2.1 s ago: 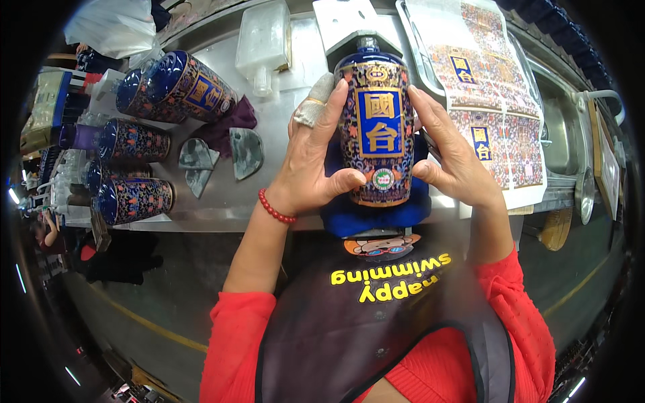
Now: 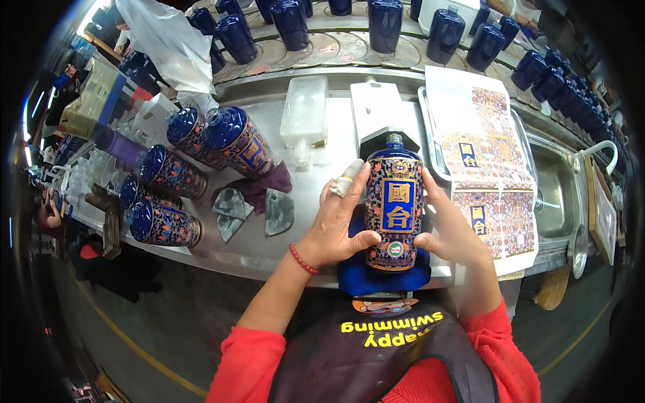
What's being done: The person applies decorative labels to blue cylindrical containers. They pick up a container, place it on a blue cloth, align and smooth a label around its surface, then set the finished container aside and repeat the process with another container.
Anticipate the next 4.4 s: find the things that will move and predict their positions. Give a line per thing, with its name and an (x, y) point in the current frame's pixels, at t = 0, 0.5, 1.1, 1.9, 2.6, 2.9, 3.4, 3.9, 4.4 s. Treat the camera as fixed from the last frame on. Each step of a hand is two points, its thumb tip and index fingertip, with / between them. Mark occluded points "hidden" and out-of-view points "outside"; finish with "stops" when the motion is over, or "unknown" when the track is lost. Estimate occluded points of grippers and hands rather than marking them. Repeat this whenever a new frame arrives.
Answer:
black squeegee with gray edge: hidden hidden hidden (388, 186) (434, 232) stops
left hand: (382, 246)/(363, 164) (381, 266)/(365, 171) (379, 267)/(367, 169) (383, 268)/(344, 199) (400, 280)/(381, 213) (400, 271)/(374, 202) (408, 235)/(379, 168) (404, 218)/(377, 158) (380, 245)/(358, 186)
right hand: (409, 243)/(423, 168) (409, 269)/(426, 172) (409, 264)/(425, 175) (384, 198)/(385, 188) (437, 206)/(436, 211) (435, 205)/(435, 212) (434, 210)/(436, 211) (434, 209)/(435, 211) (440, 203)/(436, 212)

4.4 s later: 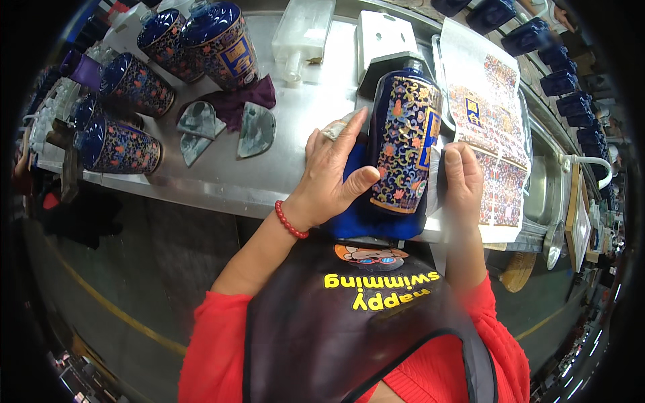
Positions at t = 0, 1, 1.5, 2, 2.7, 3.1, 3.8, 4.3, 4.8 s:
black squeegee with gray edge: (439, 181) (439, 182) (438, 183) (439, 182) (443, 184) (447, 179) (399, 211) (459, 85) (419, 131)
left hand: (382, 181)/(360, 109) (394, 202)/(362, 111) (398, 203)/(360, 108) (400, 229)/(381, 147) (383, 237)/(380, 180) (383, 233)/(380, 175) (377, 212)/(365, 143) (404, 230)/(393, 141) (394, 226)/(395, 148)
right hand: (449, 149)/(440, 159) (454, 149)/(445, 154) (447, 158)/(445, 156) (447, 153)/(443, 154) (448, 154)/(447, 152) (451, 162)/(451, 151) (412, 222)/(403, 211) (452, 84)/(457, 75) (426, 152)/(430, 139)

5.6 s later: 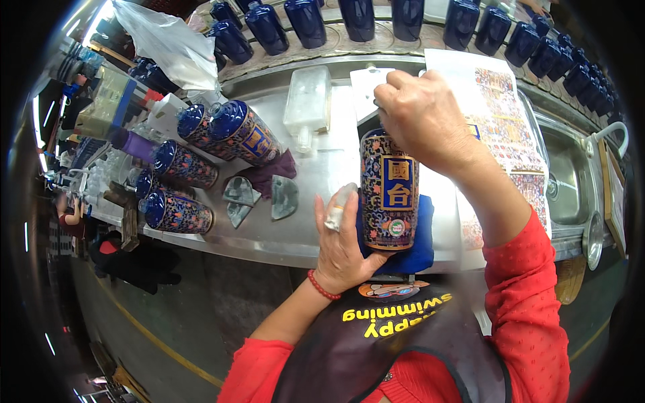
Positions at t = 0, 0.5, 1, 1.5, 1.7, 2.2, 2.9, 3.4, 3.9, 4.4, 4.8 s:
black squeegee with gray edge: (380, 105) (417, 158) (440, 169) hidden hidden hidden hidden hidden hidden hidden hidden
left hand: (395, 249)/(353, 193) (401, 261)/(371, 185) (402, 256)/(387, 172) (393, 260)/(363, 179) (403, 220)/(372, 141) (412, 215)/(395, 142) (391, 255)/(364, 191) (395, 269)/(379, 214) (388, 280)/(362, 208) (389, 260)/(366, 177) (401, 214)/(377, 137)
right hand: (375, 154)/(383, 145) (418, 166)/(418, 153) (444, 151)/(441, 151) (441, 182)/(432, 151) (429, 183)/(427, 148) (407, 183)/(412, 143) (402, 254)/(414, 200) (406, 247)/(413, 201) stops

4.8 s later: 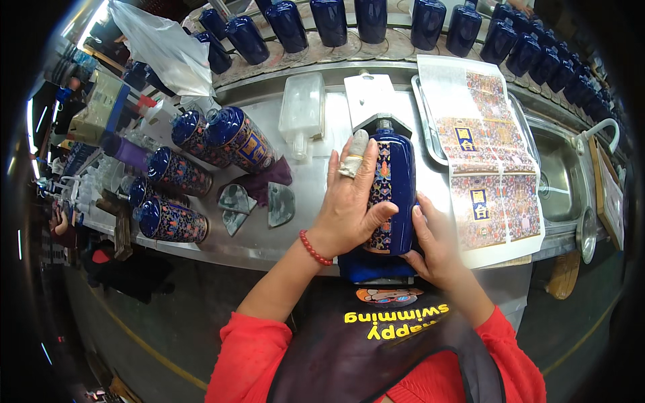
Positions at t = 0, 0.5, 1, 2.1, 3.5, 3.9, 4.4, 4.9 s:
black squeegee with gray edge: hidden hidden hidden hidden (401, 185) (397, 182) (402, 178) (388, 235)
left hand: (401, 218)/(374, 142) (404, 205)/(364, 140) (404, 219)/(355, 147) (398, 285)/(370, 218) (386, 249)/(359, 198) (397, 249)/(363, 194) (396, 250)/(360, 194) (394, 250)/(356, 190)
right hand: (406, 251)/(412, 207) (407, 252)/(412, 207) (408, 252)/(413, 208) (408, 247)/(413, 202) (416, 205)/(422, 200) (402, 190)/(396, 186) (411, 203)/(406, 190) (395, 237)/(388, 234)

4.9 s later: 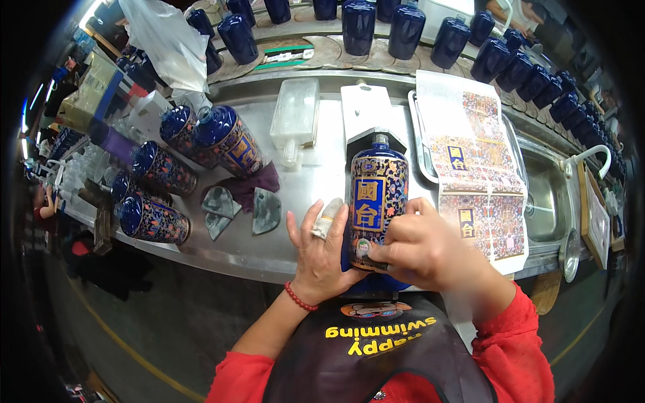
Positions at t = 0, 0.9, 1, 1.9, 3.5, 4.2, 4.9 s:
black squeegee with gray edge: (377, 252) (393, 154) (411, 116) (435, 193) (404, 219) (427, 226) (411, 219)
left hand: (380, 265)/(346, 203) (385, 269)/(353, 210) (385, 274)/(354, 210) (374, 195)/(375, 152) (369, 264)/(348, 208) (378, 267)/(343, 201) (384, 268)/(345, 202)
right hand: (384, 253)/(378, 250) (381, 151)/(390, 151) (399, 115)/(409, 109) (440, 177)/(436, 175) (398, 245)/(400, 230) (431, 214)/(426, 205) (411, 210)/(412, 187)

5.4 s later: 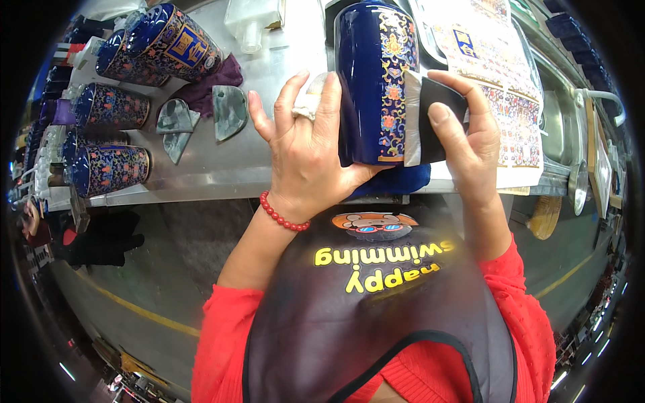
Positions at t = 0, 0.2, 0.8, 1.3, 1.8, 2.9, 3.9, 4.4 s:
blue bottle with floral label: (376, 84) (370, 84) (374, 81) (385, 80) (379, 79) (376, 83) (352, 99) (341, 109)
black squeegee with gray edge: (433, 119) (403, 116) (442, 117) (443, 103) (448, 100) (385, 181) hidden hidden
left hand: (387, 159)/(333, 75) (384, 158)/(333, 76) (385, 168)/(327, 77) (397, 102)/(369, 3) (377, 75)/(342, 11) (378, 155)/(339, 74) (360, 169)/(313, 97) (342, 166)/(303, 103)
right hand: (431, 101)/(428, 72) (406, 104)/(406, 72) (435, 104)/(435, 78) (445, 91)/(441, 69) (450, 87)/(445, 66) (404, 202)/(393, 188) (495, 8)/(508, 8) (510, 8)/(513, 6)

